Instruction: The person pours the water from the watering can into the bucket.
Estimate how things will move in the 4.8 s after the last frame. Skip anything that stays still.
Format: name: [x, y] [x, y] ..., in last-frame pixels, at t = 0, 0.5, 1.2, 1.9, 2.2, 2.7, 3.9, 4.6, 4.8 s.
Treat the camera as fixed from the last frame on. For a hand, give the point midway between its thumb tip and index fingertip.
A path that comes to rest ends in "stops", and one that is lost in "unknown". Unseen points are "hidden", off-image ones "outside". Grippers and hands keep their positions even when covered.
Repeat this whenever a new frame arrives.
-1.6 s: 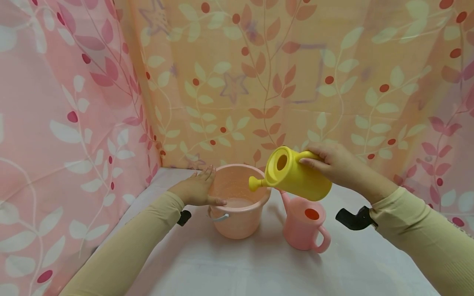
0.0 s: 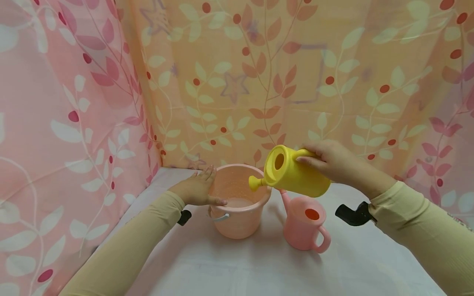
yellow watering can: [297, 172] [295, 169] [293, 170] [292, 169] [292, 169] [292, 168] [291, 164] stops

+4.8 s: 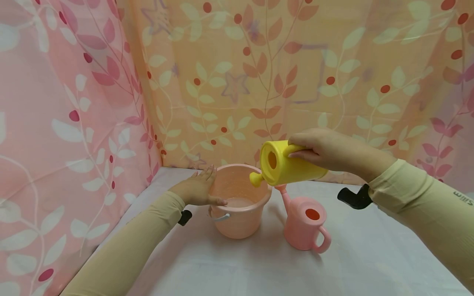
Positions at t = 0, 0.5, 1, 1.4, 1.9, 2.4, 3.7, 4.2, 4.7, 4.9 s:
right hand: [294, 159] [295, 161] [294, 163] [294, 163] [294, 164] [293, 164] [293, 165] [296, 166] [303, 162] [305, 162]

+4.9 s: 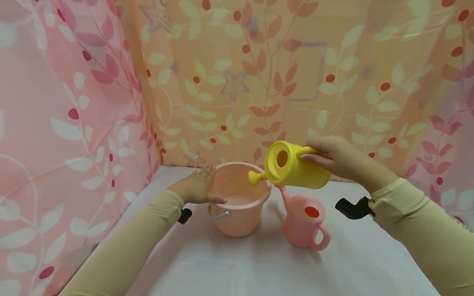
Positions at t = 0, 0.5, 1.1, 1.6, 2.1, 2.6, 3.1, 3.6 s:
yellow watering can: [298, 166] [298, 169] [299, 171] [305, 173] [322, 175] [350, 185] [370, 200] [368, 208]
right hand: [304, 160] [307, 161] [311, 162] [326, 162] [348, 167] [378, 182] [401, 202] [398, 211]

